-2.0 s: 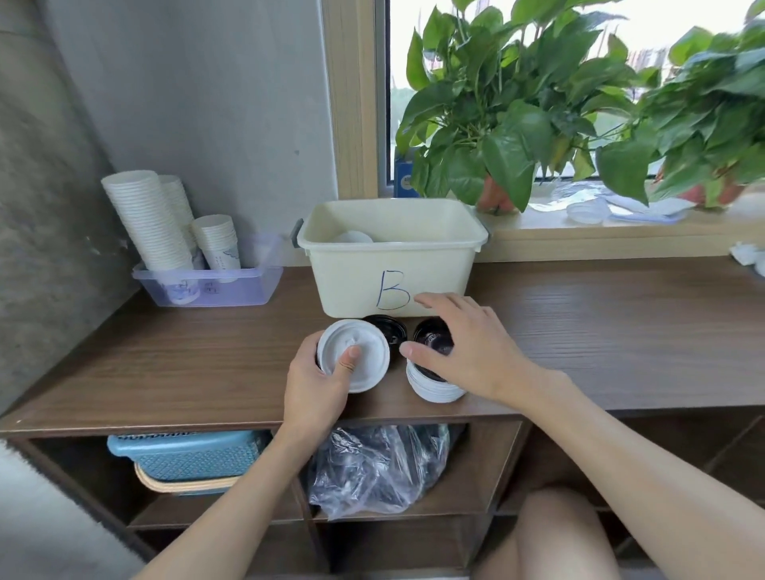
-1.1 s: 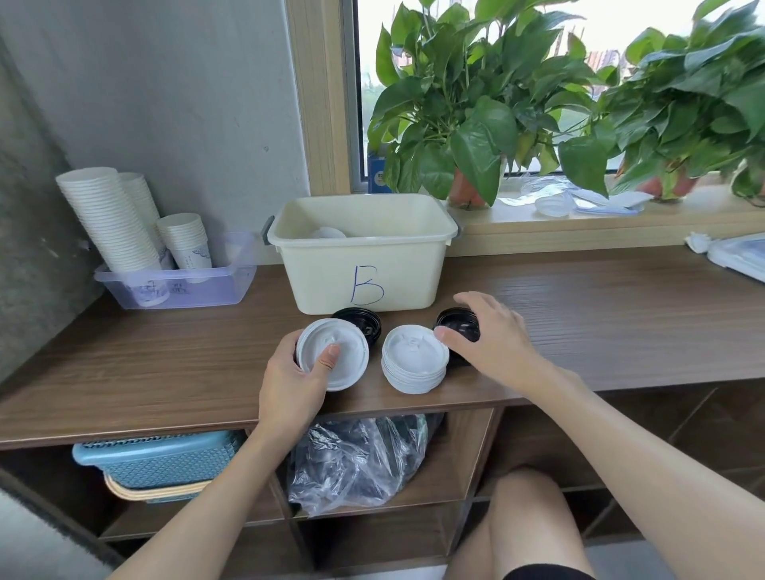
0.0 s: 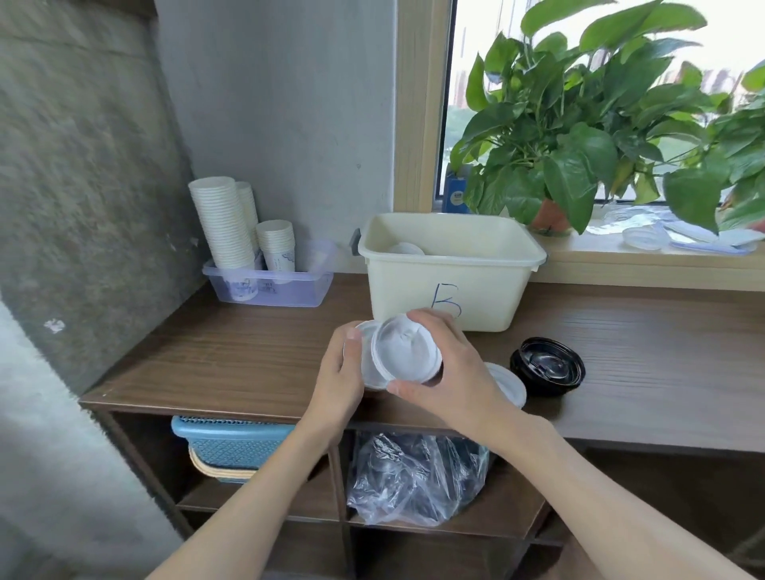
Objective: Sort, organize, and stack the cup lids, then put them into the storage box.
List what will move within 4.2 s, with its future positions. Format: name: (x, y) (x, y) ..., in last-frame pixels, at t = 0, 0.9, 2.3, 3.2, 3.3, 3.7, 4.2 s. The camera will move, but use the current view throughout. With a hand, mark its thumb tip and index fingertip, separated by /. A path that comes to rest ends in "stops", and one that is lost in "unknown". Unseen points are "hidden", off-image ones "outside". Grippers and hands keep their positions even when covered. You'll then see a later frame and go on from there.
stack of white cup lids: (368, 356) (359, 360) (353, 360) (359, 364) (358, 365) (347, 357) (354, 362)
short stack of white cup lids: (406, 349) (366, 364) hidden hidden hidden hidden hidden
left hand: (356, 326)/(375, 325) (362, 356)/(347, 323) (349, 342)/(356, 338) (353, 361)/(351, 335) (352, 362)/(352, 338) (342, 343)/(339, 331) (352, 353)/(346, 341)
right hand: (388, 387)/(403, 317) (364, 346)/(371, 335) (354, 352)/(361, 339) (358, 363)/(361, 338) (359, 362)/(363, 342) (352, 346)/(353, 333) (357, 353)/(357, 339)

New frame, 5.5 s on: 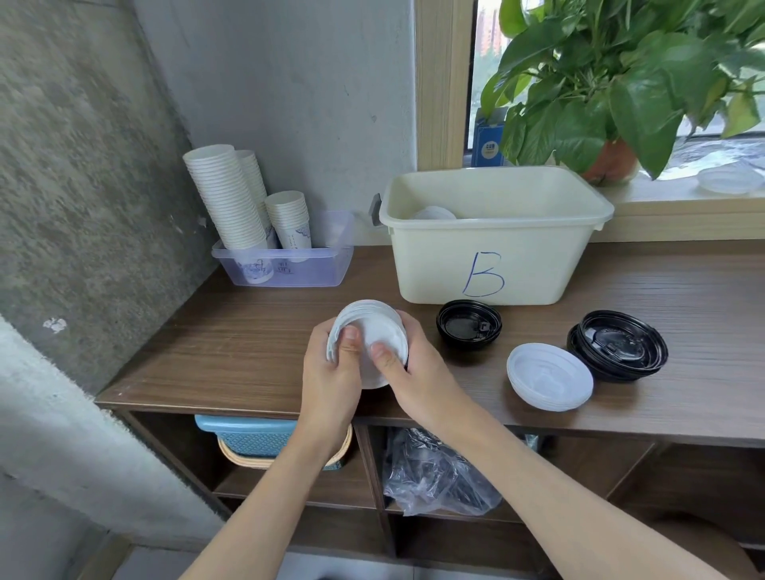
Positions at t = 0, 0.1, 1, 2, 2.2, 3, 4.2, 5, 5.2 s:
stack of white cup lids: (368, 342) (374, 342) (371, 340) (366, 337) (372, 342) (383, 354) (402, 355) (429, 353) (421, 360)
translucent white cup lids: (549, 377) (549, 377) (549, 377) (549, 377) (549, 377) (549, 377) (445, 348) (428, 352) (421, 359)
left hand: (353, 322)/(362, 318) (364, 329)/(366, 315) (358, 319)/(368, 313) (354, 318)/(366, 315) (363, 324)/(366, 319) (385, 349)/(389, 337) (419, 338)/(426, 314) (409, 362)/(416, 320) (404, 374)/(408, 326)
right hand: (369, 343)/(377, 315) (371, 340)/(381, 311) (369, 342)/(388, 298) (368, 345)/(381, 310) (376, 344)/(377, 313) (392, 343)/(399, 318) (444, 396)/(452, 392) (459, 331)/(444, 318) (451, 325)/(432, 328)

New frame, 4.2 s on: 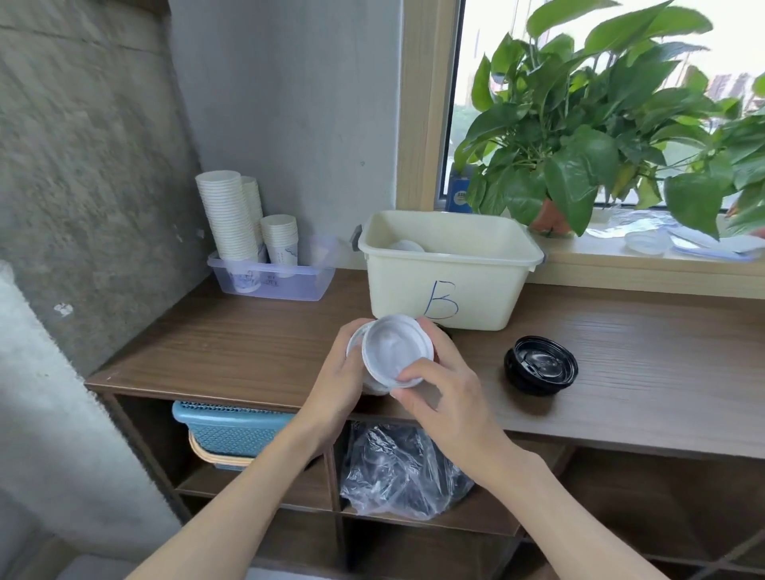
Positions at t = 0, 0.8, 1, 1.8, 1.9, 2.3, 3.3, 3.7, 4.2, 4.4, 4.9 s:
stack of white cup lids: (363, 356) (385, 356) (378, 361) (374, 363) (374, 363) (370, 363) (366, 357) stops
translucent white cup lids: (397, 350) (384, 354) (378, 360) hidden hidden hidden hidden hidden hidden hidden hidden
left hand: (378, 343)/(386, 324) (368, 361)/(377, 328) (363, 371)/(371, 332) (364, 350)/(365, 326) (363, 350)/(363, 328) (360, 350)/(367, 332) (350, 344)/(357, 327) (365, 339)/(358, 322) (359, 340)/(356, 320) (357, 339)/(351, 324) (365, 335)/(355, 322)
right hand: (393, 390)/(399, 385) (409, 338)/(400, 328) (404, 334)/(390, 336) (380, 339)/(374, 327) (379, 338)/(373, 328) (375, 341)/(366, 330) (362, 360)/(365, 325) (362, 360)/(366, 325) (367, 353)/(376, 325) (368, 354)/(365, 330) (368, 352)/(365, 328)

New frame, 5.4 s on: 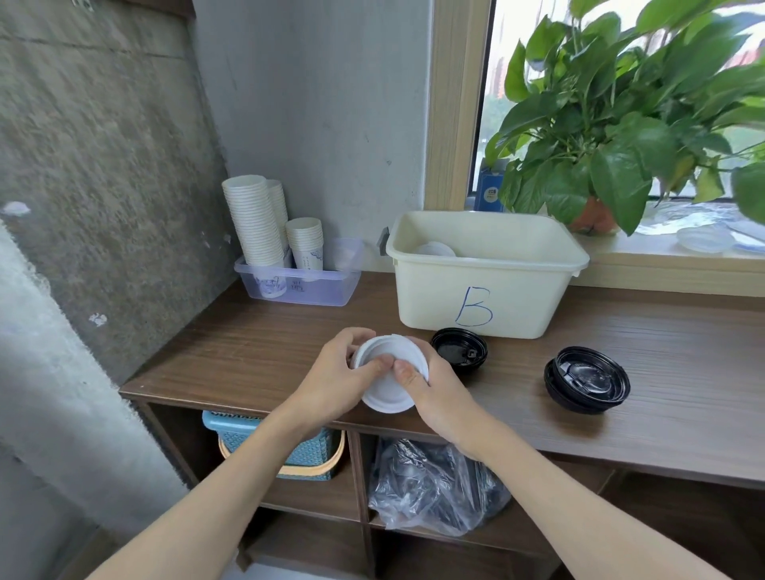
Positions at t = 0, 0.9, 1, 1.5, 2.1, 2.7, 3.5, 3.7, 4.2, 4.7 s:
stack of white cup lids: (391, 373) (482, 189) (488, 176) (491, 199) (510, 207) (519, 216) (526, 258) (527, 257) (525, 259) (524, 252)
left hand: (391, 357)/(383, 337) (484, 173)/(486, 190) (491, 159)/(495, 175) (490, 194)/(490, 198) (524, 208)/(514, 189) (517, 243)/(527, 198) (519, 289)/(527, 252) (524, 291)/(529, 256) (517, 290)/(527, 252) (526, 260)/(521, 229)
right hand: (394, 362)/(388, 341) (458, 235)/(494, 154) (465, 219)/(500, 148) (483, 233)/(496, 171) (506, 239)/(519, 191) (512, 247)/(527, 188) (534, 249)/(542, 219) (534, 249)/(544, 220) (535, 251)/(545, 224) (540, 248)/(553, 229)

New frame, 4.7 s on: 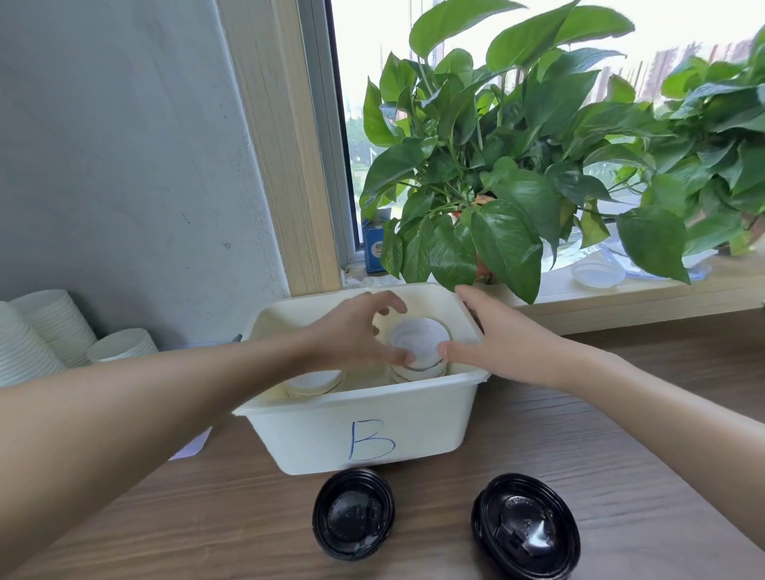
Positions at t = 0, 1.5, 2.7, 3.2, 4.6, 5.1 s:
stack of black cup lids: (527, 526) (420, 510) (317, 555) (305, 555) (315, 570) (294, 552)
short stack of black cup lids: (354, 513) (334, 519) hidden hidden hidden hidden
left hand: (420, 361)/(410, 313) (350, 572)/(312, 506) (306, 568)/(300, 520) (290, 567)/(274, 557) outside/(296, 563) (259, 554)/(258, 551)
right hand: (433, 347)/(445, 313) outside/(415, 477) (322, 560)/(309, 518) (309, 571)/(306, 538) (318, 571)/(307, 555) (298, 556)/(296, 518)

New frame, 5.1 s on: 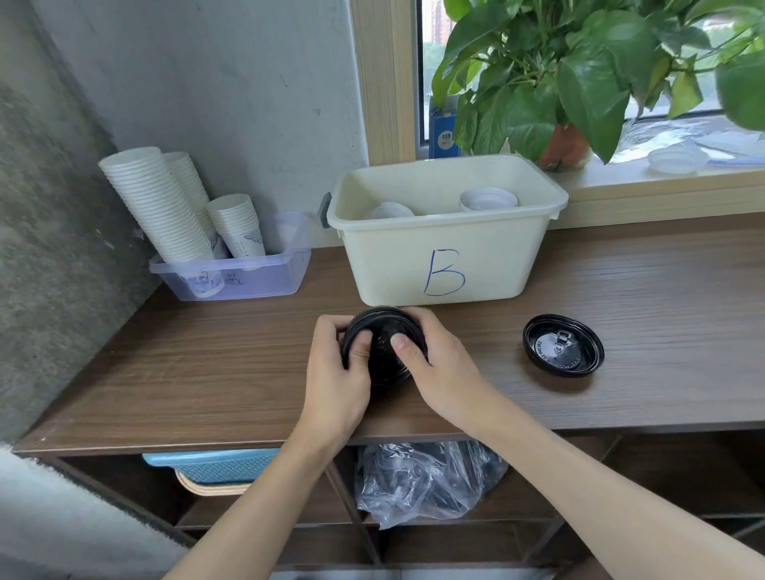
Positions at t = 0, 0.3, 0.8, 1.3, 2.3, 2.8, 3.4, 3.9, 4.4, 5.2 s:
stack of black cup lids: (384, 346) (395, 342) (393, 344) (383, 342) (394, 341) (394, 342) (398, 344) (433, 347) stops
black cup lid: (563, 346) (563, 346) (563, 346) (563, 346) (563, 346) (563, 346) (563, 346) (553, 339) (495, 328) (428, 339)
left hand: (363, 331)/(363, 326) (384, 333)/(386, 314) (381, 335)/(379, 332) (369, 332)/(370, 324) (384, 334)/(379, 312) (385, 334)/(377, 333) (394, 335)/(391, 321) (427, 340)/(423, 323) (424, 340)/(416, 302) (413, 343)/(411, 306)
right hand: (393, 333)/(389, 313) (407, 322)/(401, 306) (407, 331)/(400, 311) (399, 334)/(390, 315) (409, 326)/(403, 309) (409, 328)/(401, 309) (414, 328)/(406, 312) (530, 326)/(561, 295) (471, 352)/(508, 280) (414, 382)/(429, 298)

